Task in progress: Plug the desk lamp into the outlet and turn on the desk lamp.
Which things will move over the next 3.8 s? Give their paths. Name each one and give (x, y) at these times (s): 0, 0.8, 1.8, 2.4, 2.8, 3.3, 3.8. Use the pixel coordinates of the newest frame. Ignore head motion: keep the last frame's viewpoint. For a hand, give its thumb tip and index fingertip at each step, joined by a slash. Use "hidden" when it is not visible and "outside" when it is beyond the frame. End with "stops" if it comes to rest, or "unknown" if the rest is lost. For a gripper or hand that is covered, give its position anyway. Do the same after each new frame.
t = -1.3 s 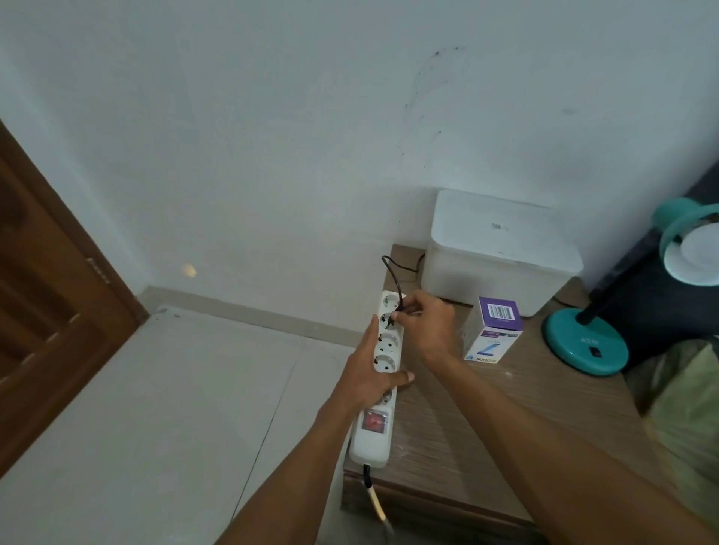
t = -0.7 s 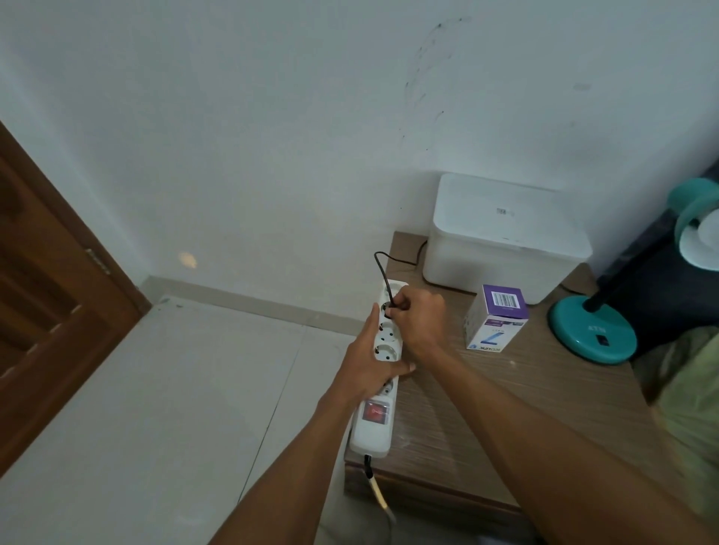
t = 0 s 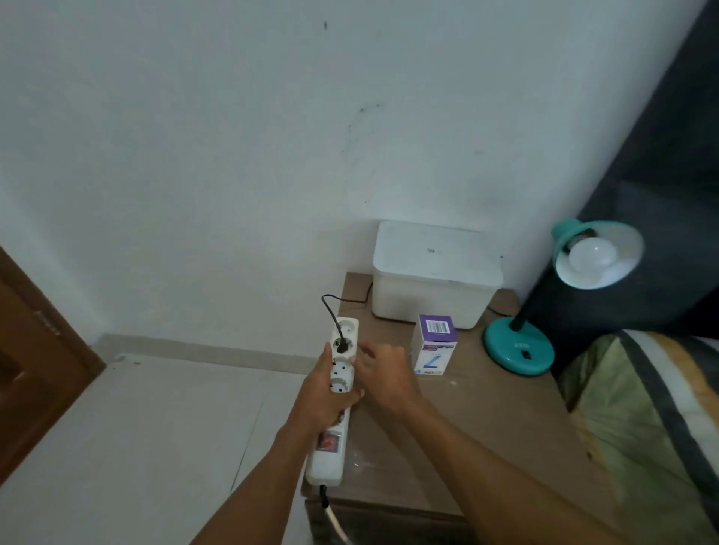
left hand: (362, 394)/(332, 346) (517, 399)/(504, 363) (511, 381)/(503, 346) (511, 382)/(504, 346) (509, 383)/(503, 346) (510, 382)/(502, 346) (514, 390)/(503, 345)
right hand: (354, 357)/(356, 344) (545, 382)/(551, 362) (527, 382)/(528, 356) (525, 383)/(528, 355) (526, 383)/(528, 355) (522, 386)/(527, 355) (525, 385)/(534, 345)

